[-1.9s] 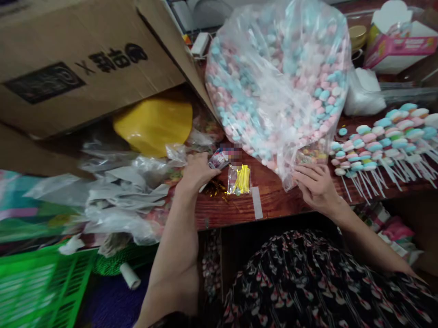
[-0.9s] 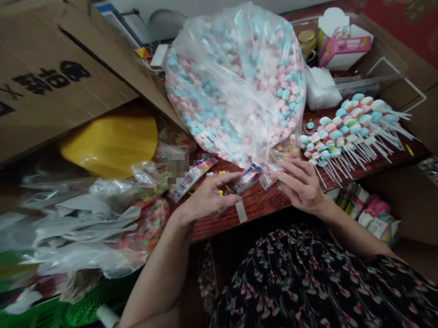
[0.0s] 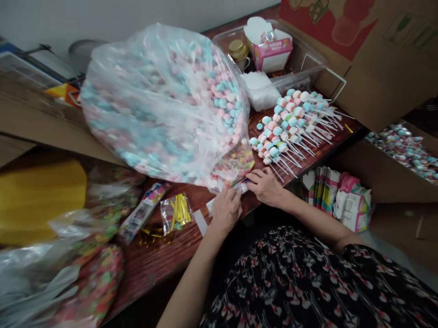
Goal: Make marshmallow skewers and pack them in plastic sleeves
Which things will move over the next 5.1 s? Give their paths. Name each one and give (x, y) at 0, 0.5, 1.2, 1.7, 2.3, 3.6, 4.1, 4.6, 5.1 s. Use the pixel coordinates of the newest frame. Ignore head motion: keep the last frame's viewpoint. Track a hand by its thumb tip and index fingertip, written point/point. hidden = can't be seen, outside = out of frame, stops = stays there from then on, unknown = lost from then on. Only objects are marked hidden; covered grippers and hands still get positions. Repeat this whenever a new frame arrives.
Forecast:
stack of printed plastic sleeves: (236, 191) (233, 189) (227, 192) (223, 194) stops
marshmallow skewer: hidden (281, 147) (269, 155) (277, 178) (278, 179) (263, 184) (264, 186) (258, 182) (247, 185)
left hand: (238, 198)/(243, 193) (240, 198)/(243, 197) (239, 196)/(241, 196) (236, 198)/(240, 197) (238, 197)/(237, 201) (236, 200)/(235, 203) (238, 200)/(235, 203) (240, 200)/(236, 205) (240, 202)/(239, 205)
right hand: (251, 188)/(248, 188) (295, 147)/(285, 144) (296, 156)/(289, 154) (304, 174)/(299, 172) (305, 173)/(300, 171) (289, 174)/(285, 173) (288, 173)/(284, 173) (276, 165)/(272, 165) (258, 170)/(258, 176)

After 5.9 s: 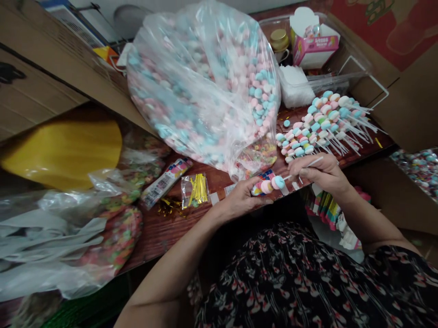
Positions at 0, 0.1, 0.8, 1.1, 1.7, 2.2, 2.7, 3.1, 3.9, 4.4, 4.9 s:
marshmallow skewer: (275, 184) (274, 183) (268, 188) (269, 186) (257, 184) (257, 187) (263, 179) (262, 188) (245, 199) (252, 195) (252, 193)
single printed plastic sleeve: (254, 190) (254, 189) (251, 193) (249, 192) (247, 189) (249, 196) (253, 194) (258, 204) (243, 204) (250, 198) (250, 197)
left hand: (272, 201)/(269, 190) (271, 198)/(266, 190) (268, 212)/(269, 192) (264, 208)/(264, 193) (262, 195)/(254, 188) (266, 210)/(257, 206) (262, 205)/(266, 178) (270, 226)/(260, 215) (265, 206)/(263, 166) (254, 193)/(261, 191) (257, 186)/(262, 189)
right hand: (299, 173)/(293, 177) (299, 169)/(292, 174) (290, 181)/(284, 184) (294, 179)/(285, 185) (279, 185)/(270, 186) (268, 172)/(264, 175) (272, 158)/(270, 164) (265, 163)/(264, 166) (250, 187)/(251, 191) (258, 180)/(258, 184) (254, 178)/(261, 186)

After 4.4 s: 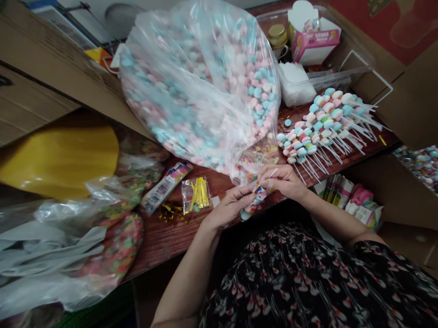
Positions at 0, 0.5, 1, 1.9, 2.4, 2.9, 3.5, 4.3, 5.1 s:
marshmallow skewer: (255, 200) (255, 198) (251, 208) (187, 215) (140, 253) (141, 256) (212, 162) (261, 169) (260, 192)
single printed plastic sleeve: (253, 203) (253, 202) (250, 210) (188, 218) (144, 256) (145, 258) (213, 166) (261, 172) (259, 195)
bunch of gold twist ties: (171, 212) (171, 212) (171, 212) (171, 212) (164, 210) (155, 207) (253, 124) (279, 167) (278, 163)
left hand: (257, 198)/(263, 195) (259, 190)/(265, 192) (264, 199)/(258, 208) (182, 203)/(192, 207) (134, 244)/(142, 245) (131, 249)/(136, 250) (210, 147)/(214, 154) (264, 166)/(264, 170) (263, 183)/(263, 185)
right hand: (261, 184)/(261, 189) (257, 182)/(263, 190) (268, 196)/(258, 195) (228, 169)/(223, 174) (158, 220)/(161, 221) (164, 207)/(157, 206) (260, 124)/(250, 118) (287, 169)/(282, 165) (287, 161)/(280, 158)

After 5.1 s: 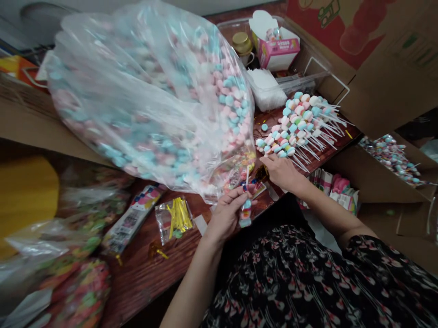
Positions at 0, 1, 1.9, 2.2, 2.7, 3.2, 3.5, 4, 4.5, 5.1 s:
marshmallow skewer: (246, 204) (235, 207) (237, 194) (237, 197) (232, 195) (233, 199) (232, 199) (241, 242) (244, 256) (224, 217)
single printed plastic sleeve: (246, 208) (235, 211) (238, 196) (238, 199) (232, 197) (233, 201) (232, 202) (237, 245) (239, 259) (223, 220)
bunch of gold twist ties: (261, 169) (253, 181) (253, 186) stops
single gold twist tie: hidden hidden (248, 180) (244, 189) (230, 191) (227, 194) (227, 193) hidden hidden hidden
left hand: (248, 194)/(249, 196) (238, 205)/(239, 205) (242, 192)/(245, 194) (241, 197)/(248, 195) (234, 194)/(237, 196) (232, 198)/(235, 204) (233, 198)/(237, 205) (246, 235)/(249, 239) (252, 256)/(256, 254) (235, 223)/(236, 214)
right hand: (270, 166)/(263, 164) (263, 170)/(257, 170) (254, 175)/(246, 180) (241, 191)/(245, 195) (244, 194)/(235, 192) (239, 200)/(224, 192) (240, 199)/(240, 199) (256, 232)/(240, 234) (256, 246)/(255, 248) (240, 208)/(240, 214)

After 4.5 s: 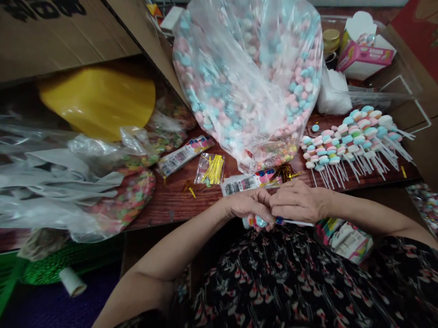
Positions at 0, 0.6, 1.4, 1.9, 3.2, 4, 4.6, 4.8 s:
marshmallow skewer: (266, 221) (258, 183) (258, 184) (264, 178) (271, 191) (257, 185) (265, 168) (266, 166)
single printed plastic sleeve: (261, 221) (256, 185) (257, 186) (263, 180) (268, 194) (257, 188) (264, 169) (266, 168)
single gold twist tie: hidden hidden (293, 161) (270, 175) (279, 184) (273, 172) hidden hidden
left hand: (275, 224)/(275, 227) (266, 193)/(267, 187) (267, 186)/(264, 194) (268, 178)/(271, 172) (278, 187)/(278, 192) (264, 175)/(265, 178) (276, 176)/(275, 179) (273, 170)/(278, 171)
right hand: (281, 219)/(276, 221) (272, 183)/(270, 188) (304, 163)/(298, 165) (271, 173)/(271, 177) (284, 181)/(281, 175) (281, 177)/(276, 175) (275, 167)/(276, 171) (278, 164)/(279, 170)

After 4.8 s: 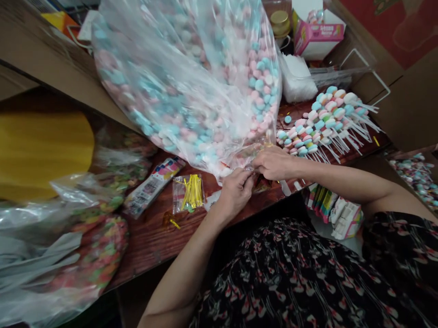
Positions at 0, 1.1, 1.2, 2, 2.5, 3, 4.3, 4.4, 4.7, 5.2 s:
marshmallow skewer: (246, 176) (229, 200) (231, 200) (242, 196) (247, 196) (252, 197) (250, 216) (251, 222) (258, 232) (250, 233)
single printed plastic sleeve: (246, 178) (229, 203) (231, 203) (242, 199) (247, 200) (251, 201) (248, 219) (248, 226) (253, 234) (245, 236)
single gold twist tie: hidden hidden hidden (282, 168) (279, 175) (283, 177) (257, 201) (258, 209) (265, 227) (259, 228)
left hand: (254, 178)/(260, 178) (231, 190)/(230, 187) (234, 188)/(232, 186) (246, 186)/(245, 183) (251, 189)/(250, 187) (257, 190)/(258, 188) (260, 208)/(259, 210) (262, 215)/(261, 217) (267, 232)/(267, 230) (260, 235)/(259, 234)
right hand: (259, 169)/(261, 175) (284, 206)/(275, 207) (293, 196)/(283, 196) (291, 159)/(286, 162) (285, 175)/(285, 176) (286, 180)/(283, 183) (263, 201)/(262, 205) (270, 207)/(260, 215) (272, 221)/(265, 231) (267, 226)/(257, 230)

